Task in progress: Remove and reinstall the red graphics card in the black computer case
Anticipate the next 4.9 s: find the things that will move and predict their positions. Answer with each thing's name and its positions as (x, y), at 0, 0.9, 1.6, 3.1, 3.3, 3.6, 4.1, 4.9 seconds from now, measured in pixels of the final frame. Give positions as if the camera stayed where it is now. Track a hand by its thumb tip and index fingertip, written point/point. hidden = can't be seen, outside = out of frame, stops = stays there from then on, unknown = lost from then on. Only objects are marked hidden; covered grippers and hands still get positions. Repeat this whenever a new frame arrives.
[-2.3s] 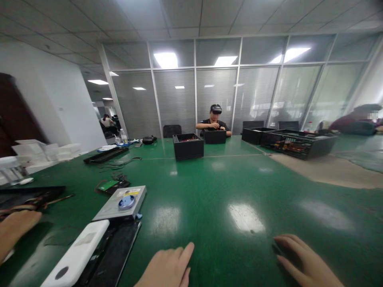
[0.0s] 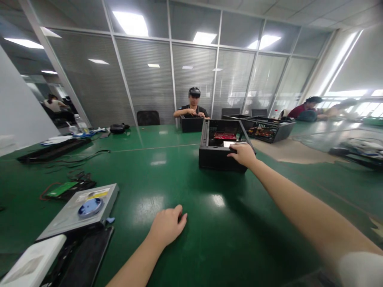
black open computer case: (225, 146) (278, 242) (264, 230) (278, 245) (260, 223) (187, 149) (175, 138) (175, 138)
black open computer case: (192, 124) (192, 124) (192, 124) (192, 124) (192, 124) (192, 124) (192, 124) (237, 150)
red graphics card: (225, 137) (225, 137) (219, 173) (272, 204) (272, 204) hidden hidden hidden
left hand: (185, 214)/(180, 219) (192, 268)/(204, 219) (195, 276)/(207, 223) outside (291, 266)/(299, 243) (211, 176)/(208, 164) (179, 191)/(168, 184) (173, 208)/(169, 199)
right hand: (227, 154)/(230, 149) (255, 209)/(245, 192) (225, 173)/(218, 164) (313, 223)/(306, 217) unknown

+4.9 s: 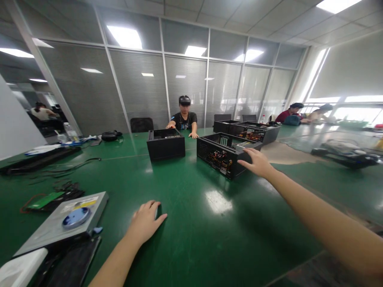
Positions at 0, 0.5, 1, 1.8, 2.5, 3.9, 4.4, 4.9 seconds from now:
black open computer case: (227, 154) (230, 162) (241, 230) (241, 230) (241, 230) (241, 230) (241, 230) (199, 190)
red graphics card: hidden hidden (211, 211) (200, 189) (202, 186) (206, 184) stops
left hand: (164, 213)/(161, 204) (165, 210)/(161, 202) (162, 205)/(156, 196) (165, 211)/(164, 202) (167, 213)/(165, 203) (167, 215)/(165, 206) (161, 207)/(159, 203) (138, 208)/(135, 199)
right hand: (240, 162)/(243, 152) (224, 173)/(233, 167) (222, 203)/(211, 182) (206, 186)/(195, 184) (206, 177)/(201, 176) (212, 174)/(212, 174) (316, 261)/(305, 213) (205, 197)/(215, 178)

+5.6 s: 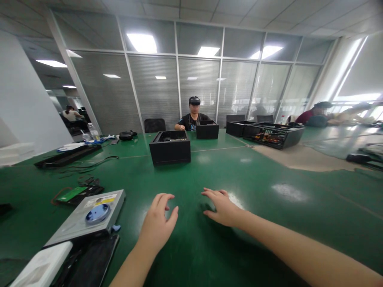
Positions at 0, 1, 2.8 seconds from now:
black open computer case: (207, 131) (241, 151) (273, 259)
red graphics card: hidden (236, 144) (210, 278)
left hand: (175, 208)/(175, 200) (186, 212)/(186, 210) (175, 203)/(181, 194)
right hand: (207, 214)/(202, 194) (237, 157)/(243, 148) (217, 285)/(215, 268)

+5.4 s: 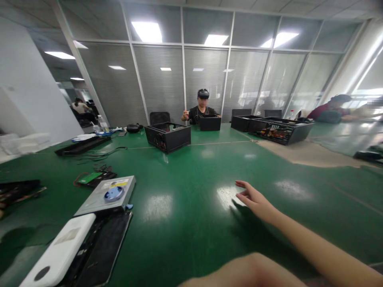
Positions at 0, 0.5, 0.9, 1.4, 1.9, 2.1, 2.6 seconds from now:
black open computer case: (210, 123) (210, 123) (250, 145) (244, 155) (251, 219) (251, 219) (245, 206)
red graphics card: hidden hidden hidden hidden (236, 180) (222, 177) (216, 181)
right hand: (238, 194)/(236, 183) (282, 204)/(277, 191) (240, 153)/(243, 143) (236, 163)/(239, 156) (270, 225)/(243, 198) (231, 179)/(229, 174) (228, 190)/(221, 178)

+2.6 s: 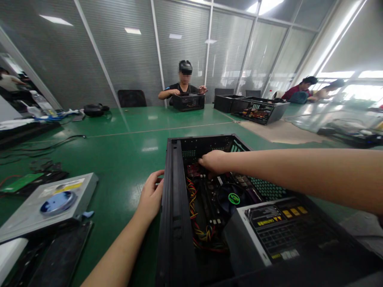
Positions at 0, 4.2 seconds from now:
black open computer case: (239, 215) (145, 120)
left hand: (166, 179)/(167, 173) (82, 214)/(92, 216)
right hand: (212, 178)/(205, 166) (308, 219)/(301, 213)

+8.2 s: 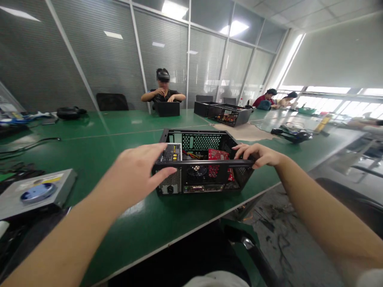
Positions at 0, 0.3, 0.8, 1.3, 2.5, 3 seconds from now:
black open computer case: (205, 163) (203, 160) (179, 190) (156, 192) (181, 205) (147, 202)
red graphics card: (219, 163) (219, 163) (208, 180) (201, 179) (218, 177) (218, 177)
left hand: (177, 170)/(175, 149) (192, 166)/(187, 164) (175, 217)/(171, 206) (162, 242)/(164, 217) (120, 144)/(131, 156) (90, 234)/(41, 221)
right hand: (255, 171)/(248, 165) (255, 169)/(244, 161) (208, 174)/(185, 176) (204, 169)/(202, 162) unknown

